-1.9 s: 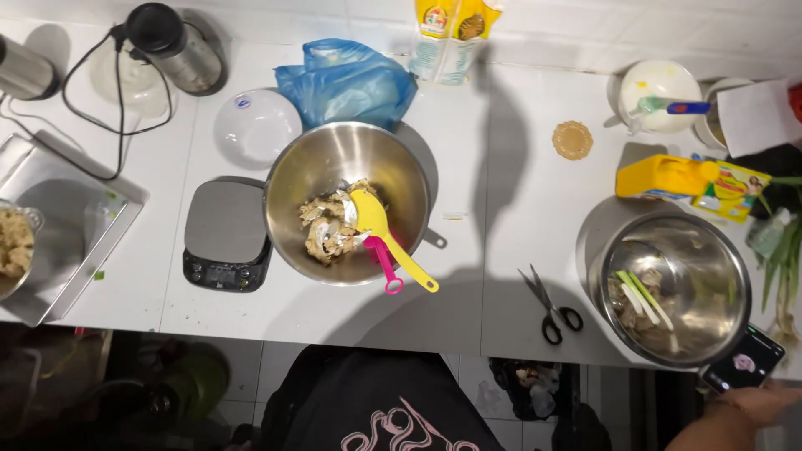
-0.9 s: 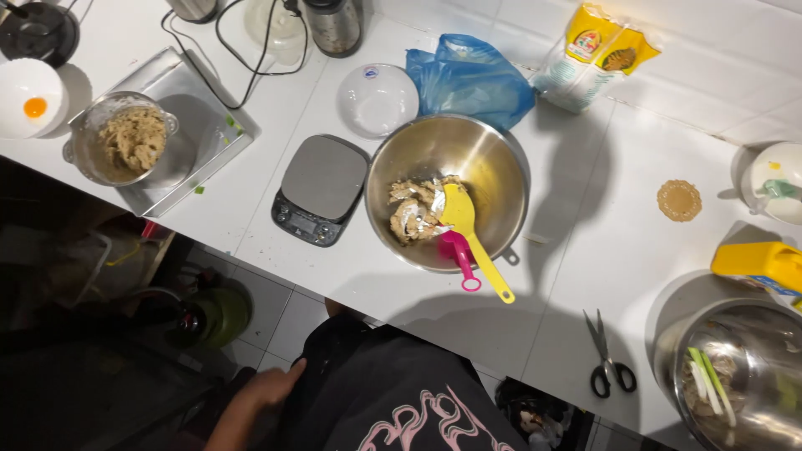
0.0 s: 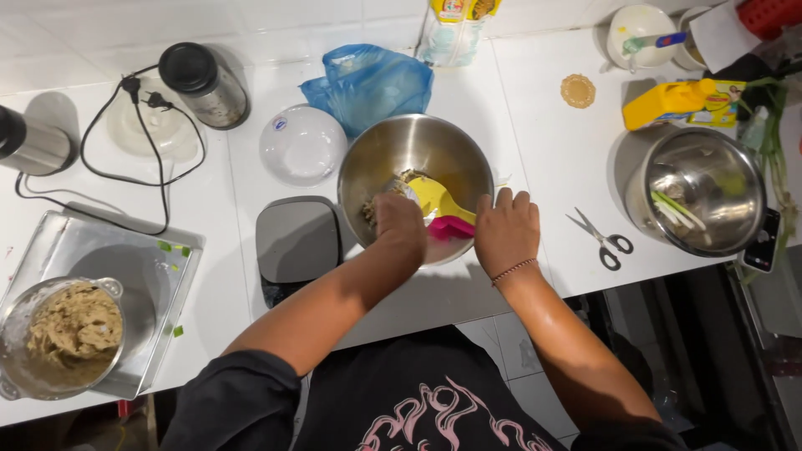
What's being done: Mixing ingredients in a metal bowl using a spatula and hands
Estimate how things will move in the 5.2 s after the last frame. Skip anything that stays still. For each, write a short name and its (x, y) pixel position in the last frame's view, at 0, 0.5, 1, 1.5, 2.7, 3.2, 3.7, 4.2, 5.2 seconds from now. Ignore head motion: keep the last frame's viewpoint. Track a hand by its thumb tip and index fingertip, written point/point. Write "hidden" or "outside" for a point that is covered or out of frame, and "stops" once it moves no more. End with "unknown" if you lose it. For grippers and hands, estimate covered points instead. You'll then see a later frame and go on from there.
pink silicone spatula: (456, 228) (456, 228) (460, 215) (464, 187) (431, 190) (454, 185) (458, 200) (451, 192) (467, 191)
chopper blade with white shaft: (402, 192) (393, 188) (386, 190) (389, 192) (394, 177) (392, 181) (391, 180) (408, 192) (409, 176)
left hand: (402, 217)/(402, 218) (368, 198)/(362, 201) (364, 196)/(378, 215) (369, 195)/(376, 212) (376, 185)/(376, 198) (374, 189)/(372, 201) (373, 188)/(372, 195) (393, 200)/(386, 201) (393, 177)/(388, 184)
right hand: (484, 216)/(488, 213) (487, 193)/(487, 193) (474, 229)/(480, 228) (496, 229)/(492, 219) (469, 232)/(458, 212) (482, 228)/(476, 214) (488, 239)/(482, 225) (471, 228)/(463, 215) (498, 215)/(490, 216)

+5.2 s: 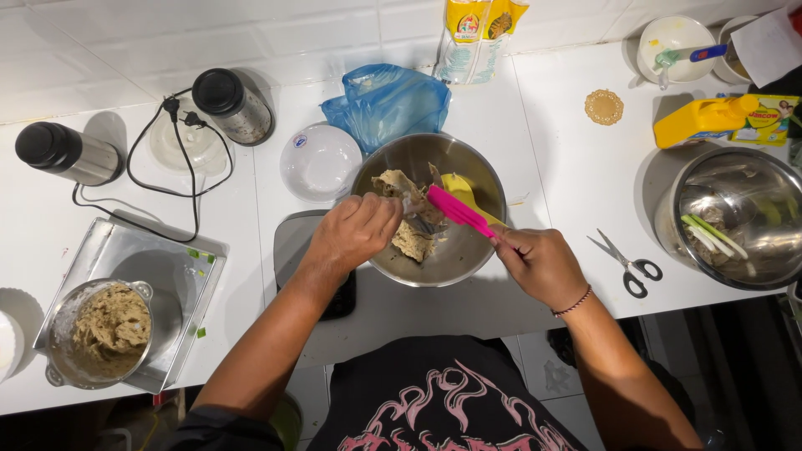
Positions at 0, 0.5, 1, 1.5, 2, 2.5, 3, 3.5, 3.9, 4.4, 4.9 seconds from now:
pink silicone spatula: (469, 215) (478, 224) (470, 229) (473, 221) (438, 235) (423, 232) (441, 226) (433, 236) (440, 227) (459, 214) (421, 255)
chopper blade with white shaft: (407, 200) (408, 196) (398, 182) (394, 185) (393, 193) (394, 194) (400, 193) (390, 199) (394, 204) (387, 205) (381, 200)
left hand: (391, 201)/(388, 208) (387, 196)/(384, 199) (379, 189)/(373, 185) (376, 194)/(383, 213) (378, 200)/(392, 221) (394, 213)/(414, 230) (397, 213)/(413, 229) (385, 209)/(393, 225) (394, 224)/(394, 237) (376, 217)/(376, 237) (362, 214)/(362, 239)
right hand: (498, 241)/(490, 242) (509, 252)/(494, 243) (495, 265)/(488, 259) (493, 260)/(486, 251) (463, 271)/(460, 265) (445, 259)/(434, 255) (463, 259)/(450, 265) (463, 261)/(458, 247) (474, 240)/(468, 226) (482, 245)/(475, 250) (455, 282)/(448, 263)

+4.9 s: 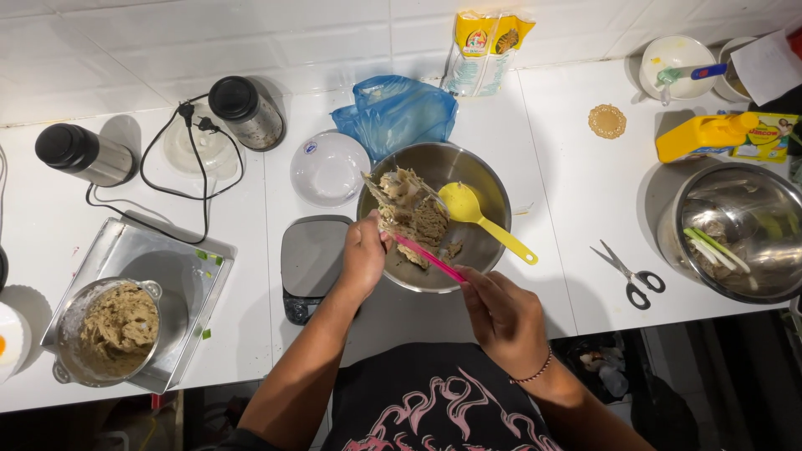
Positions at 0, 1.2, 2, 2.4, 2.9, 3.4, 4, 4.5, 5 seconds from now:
pink silicone spatula: (432, 259) (463, 245) (458, 227) (471, 231) (459, 232) (459, 239) (456, 229) (467, 250) (489, 226)
chopper blade with white shaft: (391, 205) (377, 193) (400, 211) (397, 212) (407, 217) (395, 211) (403, 214) (398, 217) (410, 225)
left hand: (372, 219)/(372, 243) (366, 207)/(366, 232) (390, 220)/(390, 245) (388, 220)/(386, 248) (393, 221)/(396, 248) (386, 219)/(385, 247) (395, 223)/(391, 248) (381, 220)/(388, 252) (394, 228)/(388, 252)
right hand: (465, 286)/(459, 268) (486, 270)/(484, 279) (478, 252)/(470, 243) (494, 259)/(484, 250) (486, 259)/(479, 249) (488, 266)/(483, 250) (483, 257)/(480, 241) (483, 262)/(482, 265) (517, 263)/(503, 259)

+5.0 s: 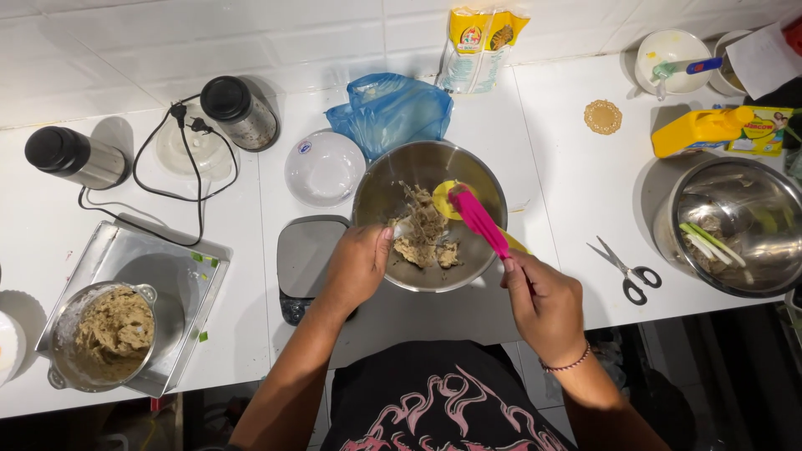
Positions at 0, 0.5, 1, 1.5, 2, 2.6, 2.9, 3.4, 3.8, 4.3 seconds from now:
pink silicone spatula: (485, 225) (463, 235) (468, 233) (463, 239) (469, 221) (466, 229) (501, 203) (484, 228) (476, 234) (473, 239)
chopper blade with white shaft: (406, 225) (407, 230) (409, 226) (405, 216) (419, 223) (425, 223) (428, 225) (419, 216) (422, 212) (425, 212)
left hand: (390, 228)/(384, 252) (399, 242)/(390, 248) (393, 241)/(386, 240) (392, 229)/(377, 238) (400, 234)/(388, 239) (405, 234)/(395, 238) (407, 229)/(396, 237) (400, 223)/(395, 227) (403, 215)/(400, 225) (406, 217)/(405, 222)
right hand: (513, 262)/(499, 259) (500, 265)/(491, 255) (490, 264)/(485, 268) (491, 275)/(482, 264) (491, 258)/(476, 265) (488, 260)/(476, 260) (516, 245)/(497, 243) (508, 256)/(504, 249) (503, 263)/(498, 257) (502, 262)/(494, 258)

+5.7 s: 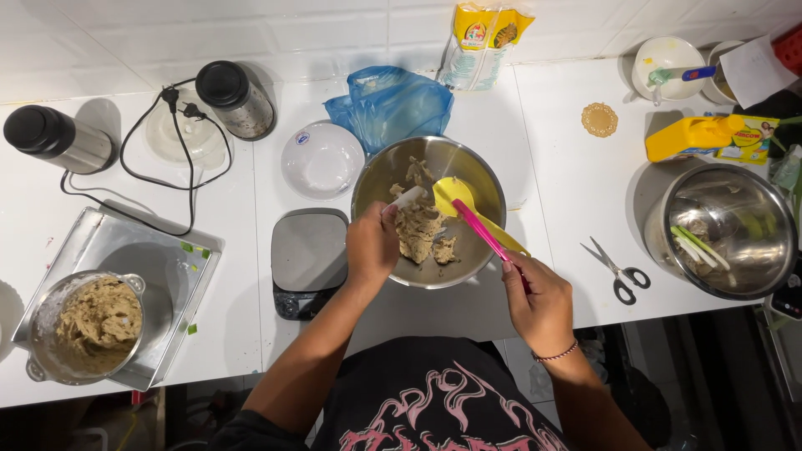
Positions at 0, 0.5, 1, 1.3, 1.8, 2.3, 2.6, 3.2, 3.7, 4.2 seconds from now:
pink silicone spatula: (484, 233) (496, 223) (490, 235) (490, 225) (465, 231) (499, 213) (467, 233) (444, 254) (477, 242) (486, 236)
chopper blade with white shaft: (409, 197) (397, 186) (411, 202) (414, 209) (411, 218) (410, 223) (406, 204) (400, 213) (402, 200) (432, 191)
left hand: (391, 205)/(392, 218) (385, 205)/(391, 221) (393, 209)/(395, 229) (394, 217)/(403, 233) (398, 225)/(408, 232) (396, 222)/(409, 235) (384, 217)/(396, 238) (389, 215)/(408, 224) (381, 207)/(394, 239) (412, 202)/(410, 232)
right hand: (508, 263)/(501, 257) (517, 265)/(506, 256) (514, 267)/(503, 254) (509, 267)/(498, 246) (490, 278)/(490, 252) (506, 257)/(500, 235) (484, 273)/(478, 260) (482, 285)/(473, 260) (512, 264)/(496, 254) (520, 254)/(503, 245)

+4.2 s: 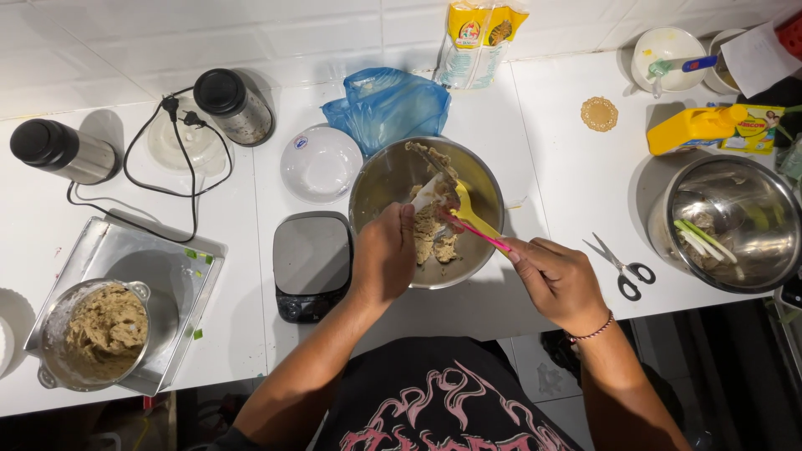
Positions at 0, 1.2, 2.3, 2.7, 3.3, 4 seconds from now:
pink silicone spatula: (482, 236) (456, 235) (454, 242) (453, 249) (476, 231) (491, 222)
chopper blade with white shaft: (427, 192) (414, 184) (405, 196) (401, 196) (382, 194) (405, 201)
left hand: (407, 203)/(407, 233) (395, 206)/(412, 225) (399, 217)/(414, 224) (394, 217)/(409, 223) (364, 216)/(375, 229) (388, 214)/(392, 212)
right hand: (517, 252)/(500, 243) (490, 261)/(478, 248) (482, 258)/(469, 247) (482, 265)/(475, 254) (507, 263)/(500, 250) (513, 264)/(501, 248)

